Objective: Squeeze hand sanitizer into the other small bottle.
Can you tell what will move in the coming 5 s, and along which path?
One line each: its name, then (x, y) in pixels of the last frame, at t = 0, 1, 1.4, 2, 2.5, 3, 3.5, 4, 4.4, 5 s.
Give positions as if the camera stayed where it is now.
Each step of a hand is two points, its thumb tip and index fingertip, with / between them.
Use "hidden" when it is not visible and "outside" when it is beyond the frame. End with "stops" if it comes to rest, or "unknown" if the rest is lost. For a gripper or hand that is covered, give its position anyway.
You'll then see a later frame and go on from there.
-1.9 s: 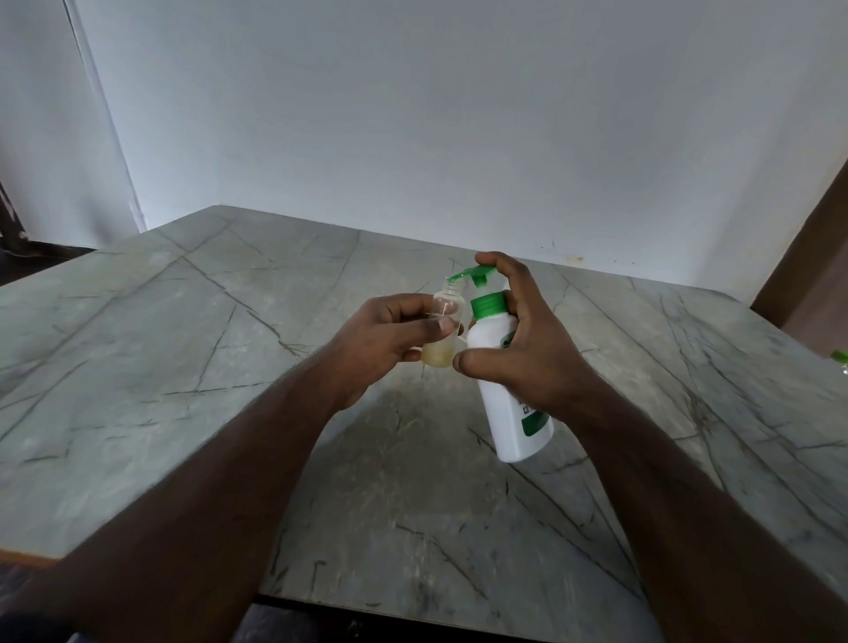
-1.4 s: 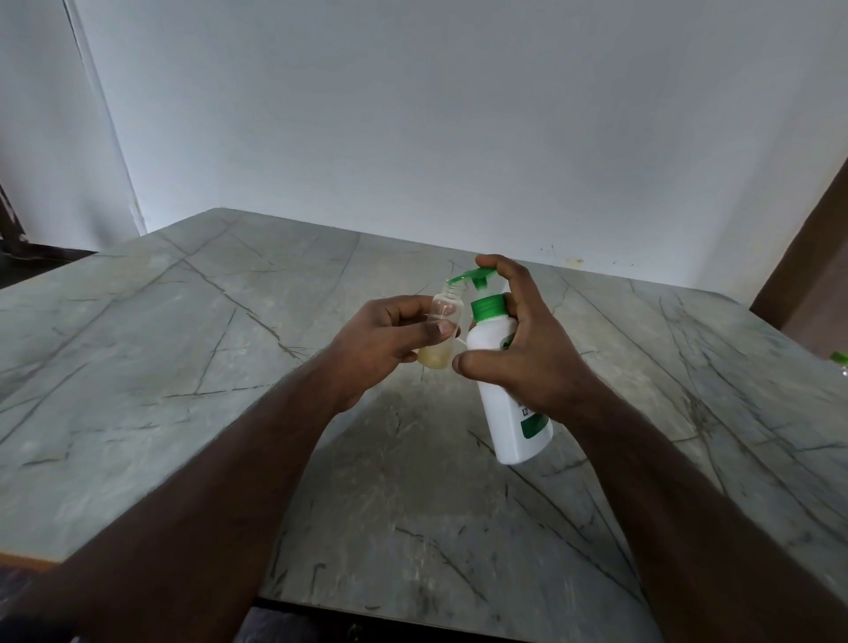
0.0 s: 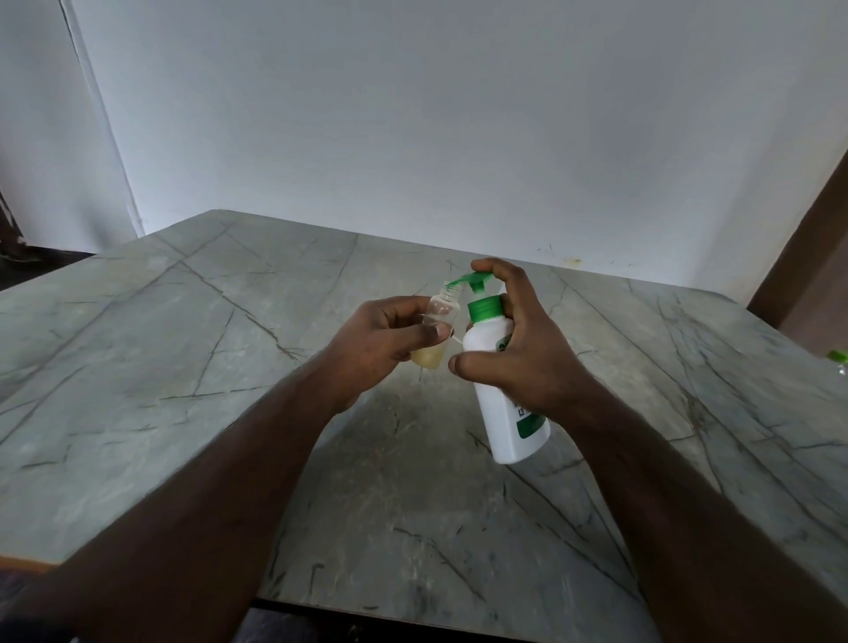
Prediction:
white pump bottle with green top: (504, 374) (545, 324) (545, 321) (509, 371) stops
right hand: (449, 365)/(474, 264) (507, 307)/(583, 209) (505, 305)/(581, 205) (455, 362)/(484, 253) (459, 363)/(482, 263) stops

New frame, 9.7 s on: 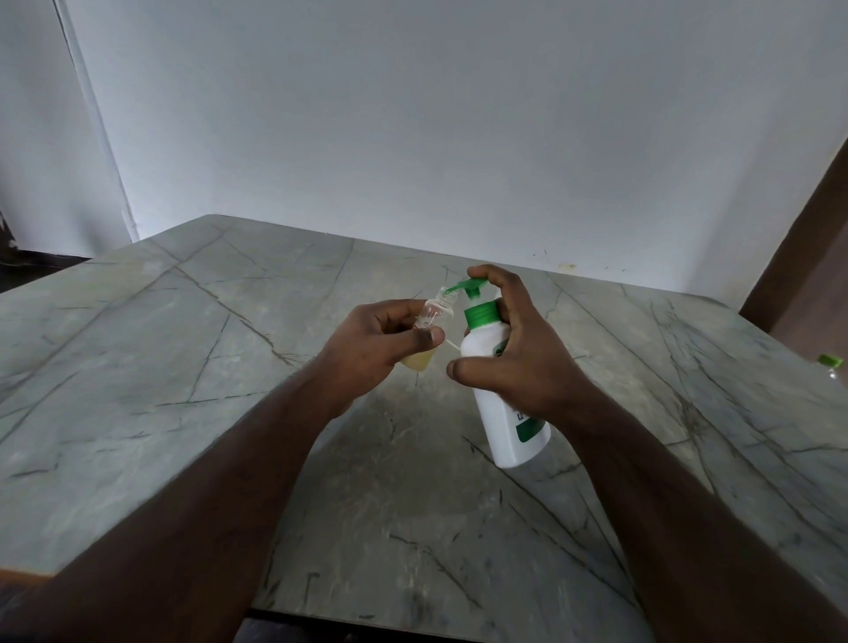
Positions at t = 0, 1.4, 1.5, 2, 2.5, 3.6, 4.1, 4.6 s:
right hand: (448, 369)/(472, 270) (445, 369)/(470, 270) (445, 369)/(470, 269) (446, 370)/(470, 273) (446, 370)/(469, 273) (445, 369)/(469, 273) (445, 370)/(469, 273) (457, 354)/(499, 250)

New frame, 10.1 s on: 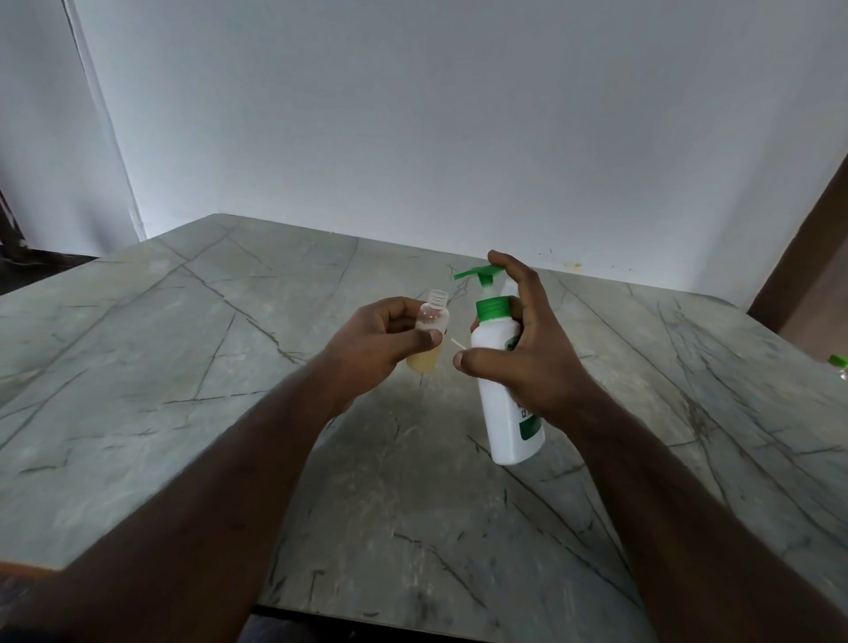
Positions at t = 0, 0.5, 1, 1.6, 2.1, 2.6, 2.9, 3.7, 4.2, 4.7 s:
white pump bottle with green top: (505, 373) (500, 380) (499, 378) (503, 377) (500, 379) (503, 358) (519, 356) (507, 361) (500, 377) (499, 375)
right hand: (454, 362)/(491, 256) (447, 372)/(472, 269) (450, 370)/(473, 268) (451, 368)/(474, 265) (450, 371)/(472, 270) (466, 347)/(506, 247) (498, 344)/(513, 228) (456, 352)/(473, 253) (437, 376)/(463, 267) (448, 367)/(467, 273)

